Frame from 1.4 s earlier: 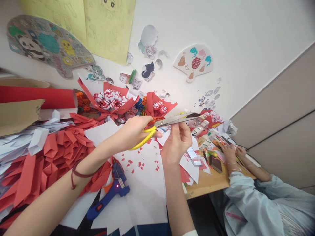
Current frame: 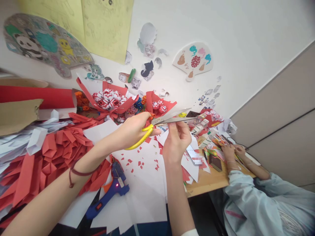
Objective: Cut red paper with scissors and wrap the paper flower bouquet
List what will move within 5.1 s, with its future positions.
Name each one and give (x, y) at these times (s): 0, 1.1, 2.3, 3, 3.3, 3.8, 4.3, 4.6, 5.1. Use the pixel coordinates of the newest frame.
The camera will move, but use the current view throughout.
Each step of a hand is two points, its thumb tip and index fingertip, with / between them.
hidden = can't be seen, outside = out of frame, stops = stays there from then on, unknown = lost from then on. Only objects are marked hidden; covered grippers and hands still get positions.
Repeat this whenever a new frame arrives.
yellow and red handled scissors: (155, 122) (157, 122) (157, 123) (157, 123) (157, 123) (156, 119) (145, 112) (153, 114) (156, 115)
small red paper piece: (174, 121) (175, 121) (176, 121) (176, 121) (176, 121) (173, 119) (164, 129) (159, 132) (160, 128)
left hand: (159, 130)/(146, 127) (162, 130)/(150, 127) (161, 130)/(148, 128) (162, 130)/(149, 128) (163, 130)/(148, 129) (163, 126)/(145, 128) (152, 118)/(143, 122) (164, 130)/(155, 130) (162, 132)/(155, 127)
right hand: (173, 121)/(174, 119) (174, 122)/(174, 122) (175, 121)/(177, 119) (175, 121)/(177, 120) (175, 121)/(177, 120) (175, 121)/(176, 121) (166, 130)/(166, 129) (161, 134)/(160, 132) (163, 130)/(161, 130)

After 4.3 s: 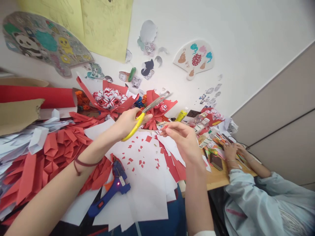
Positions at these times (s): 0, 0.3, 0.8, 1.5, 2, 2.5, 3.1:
yellow and red handled scissors: (146, 111) (154, 114) (157, 114) (157, 116) (148, 107) (149, 112) (142, 104)
small red paper piece: (165, 128) (160, 131) (161, 127) (158, 126) (159, 150) (152, 169) hidden
left hand: (153, 117)/(143, 122) (165, 129)/(156, 129) (163, 131)/(155, 126) (162, 129)/(154, 127) (152, 122)/(147, 119) (153, 125)/(148, 122) (154, 115)/(149, 113)
right hand: (167, 129)/(167, 128) (162, 133)/(161, 132) (164, 130)/(162, 129) (163, 128)/(161, 128) (159, 149)/(159, 151) (153, 167)/(152, 169) (153, 182)/(143, 168)

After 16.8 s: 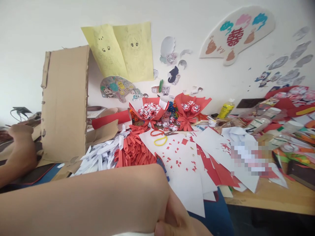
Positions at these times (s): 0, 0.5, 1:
right hand: (158, 230)/(147, 173) (153, 208)/(138, 185) (177, 217)/(171, 235)

